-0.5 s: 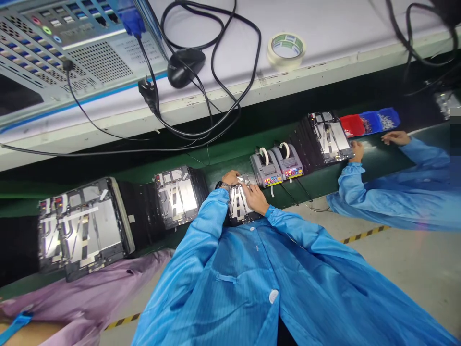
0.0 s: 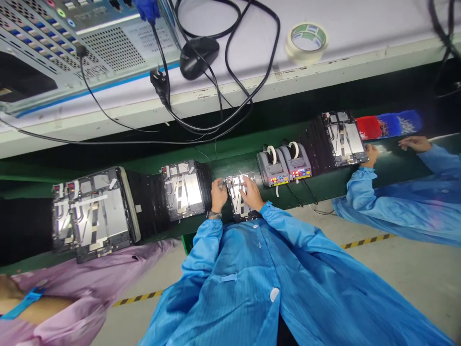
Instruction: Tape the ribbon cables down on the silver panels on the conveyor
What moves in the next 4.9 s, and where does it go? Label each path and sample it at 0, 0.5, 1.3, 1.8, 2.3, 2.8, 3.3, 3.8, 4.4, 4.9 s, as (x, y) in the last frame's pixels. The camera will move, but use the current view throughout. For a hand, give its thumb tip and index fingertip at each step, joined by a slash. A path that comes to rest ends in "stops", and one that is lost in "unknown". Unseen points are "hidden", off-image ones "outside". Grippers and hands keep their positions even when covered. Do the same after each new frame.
white tape strip: (241, 176) (228, 174) (227, 174) (232, 180) (232, 187) stops
right hand: (243, 190)/(242, 175) (235, 181)/(228, 172) (236, 181)/(227, 174) (235, 187)/(233, 180) (235, 190)/(232, 185) (236, 190)/(233, 185) (236, 186)/(235, 185) (232, 185)/(232, 185) (238, 187)/(234, 183) (241, 189)/(232, 183)

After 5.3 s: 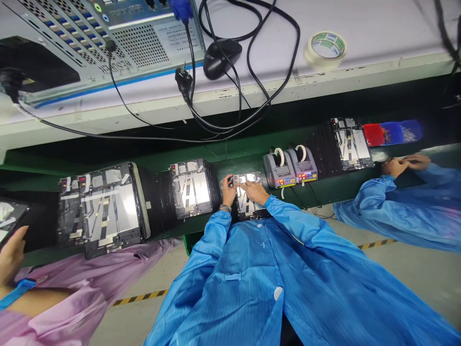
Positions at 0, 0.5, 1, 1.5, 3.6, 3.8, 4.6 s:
white tape strip: (282, 193) (282, 193) (282, 193) (285, 194) hidden hidden (251, 179)
left hand: (237, 184)/(232, 176) (238, 183)/(232, 176) (237, 183)/(234, 175) (237, 187)/(229, 180) (237, 188)/(236, 189) stops
right hand: (248, 191)/(238, 184) (250, 184)/(244, 182) (296, 197)/(294, 196) (283, 190)/(282, 191) unknown

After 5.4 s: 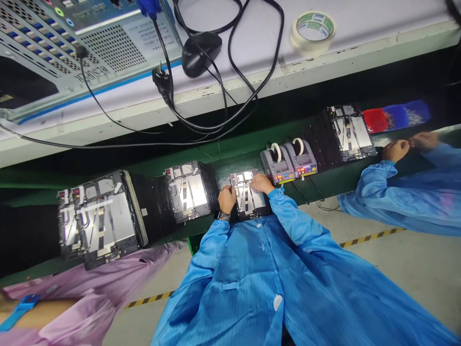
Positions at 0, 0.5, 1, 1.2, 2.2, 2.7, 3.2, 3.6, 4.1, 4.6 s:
silver panel with ribbon cables: (248, 194) (247, 193) (248, 194) (248, 194) (247, 193) (247, 194) (225, 195) (184, 190) stops
left hand: (233, 188)/(232, 188) (253, 205)/(256, 195) (252, 206)/(255, 194) (251, 206)/(255, 194) (245, 202)/(242, 188) (243, 205)/(234, 194) (217, 211)/(203, 200) (176, 199)/(164, 196) (197, 205)/(193, 198) (238, 195)/(229, 188)
right hand: (252, 185)/(253, 188) (251, 183)/(252, 185) (251, 184)/(252, 186) (251, 183)/(252, 185) (264, 190)/(266, 193) (262, 203)/(261, 192) (236, 209)/(234, 202) (200, 201)/(203, 188) (272, 200)/(271, 203) (302, 178)/(303, 180)

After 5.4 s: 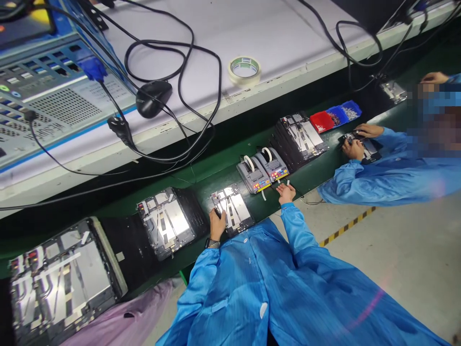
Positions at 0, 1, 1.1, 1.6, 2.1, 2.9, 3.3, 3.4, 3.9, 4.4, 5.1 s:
white tape strip: (287, 183) (273, 193) (254, 203) (237, 182) (232, 177) (226, 176) (225, 174) (225, 174) (238, 174) (237, 174) (219, 188)
left hand: (223, 211)/(216, 207) (240, 193)/(228, 185) (241, 190)/(230, 183) (235, 189)/(230, 185) (235, 191)/(230, 186) (234, 192)/(230, 186) (235, 191)/(230, 186) (235, 191)/(230, 187) (235, 192)/(230, 186) (234, 192)/(230, 187) (214, 209)/(209, 204)
right hand: (281, 182)/(288, 185) (268, 204)/(275, 198) (258, 206)/(264, 198) (237, 192)/(237, 179) (240, 191)/(233, 178) (237, 191)/(229, 177) (236, 192)/(228, 174) (236, 192)/(228, 174) (238, 190)/(240, 175) (237, 193)/(238, 177) (225, 199)/(219, 185)

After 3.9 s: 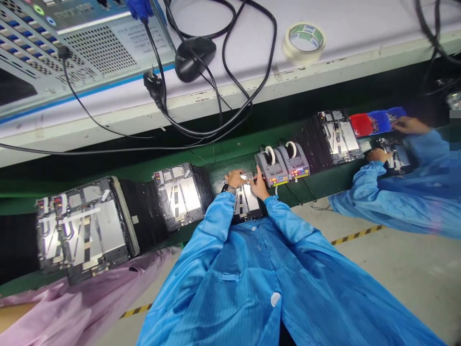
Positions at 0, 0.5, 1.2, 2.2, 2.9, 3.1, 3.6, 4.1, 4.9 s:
white tape strip: (256, 163) (256, 164) (235, 174) (224, 175) (228, 175) (229, 175) (230, 182) (231, 189) (231, 189)
left hand: (248, 181)/(244, 174) (248, 181)/(244, 175) (225, 193)/(221, 187) (229, 186)/(227, 184) (228, 186)/(227, 186) (229, 186)/(227, 186) (230, 185)/(226, 184) (229, 186)/(222, 179) (229, 186)/(230, 182)
right hand: (252, 180)/(257, 165) (251, 183)/(256, 167) (239, 187)/(235, 171) (234, 184)/(224, 175) (236, 184)/(228, 175) (236, 185)/(228, 175) (233, 191)/(232, 182) (235, 191)/(231, 187) (236, 188)/(231, 187)

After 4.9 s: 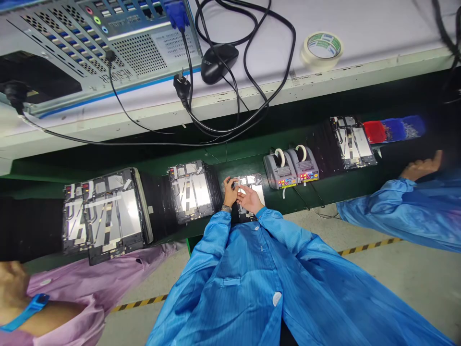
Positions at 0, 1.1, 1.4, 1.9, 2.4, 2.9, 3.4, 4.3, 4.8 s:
white tape strip: (284, 192) (284, 192) (284, 192) (284, 192) (284, 192) (284, 192) (284, 192) (245, 186) (243, 184)
left hand: (237, 186)/(239, 181) (237, 186)/(239, 181) (237, 186)/(239, 181) (237, 186)/(239, 181) (238, 186)/(239, 181) (237, 184)/(239, 181) (240, 184)/(239, 181) (234, 192)/(235, 191) (235, 190)/(235, 191)
right hand: (244, 187)/(240, 186) (245, 186)/(240, 186) (245, 189)/(240, 187) (244, 190)/(240, 188) (246, 189)/(240, 185) (246, 190)/(239, 185) (291, 195)/(291, 192) (245, 193)/(246, 193) (245, 190)/(245, 191)

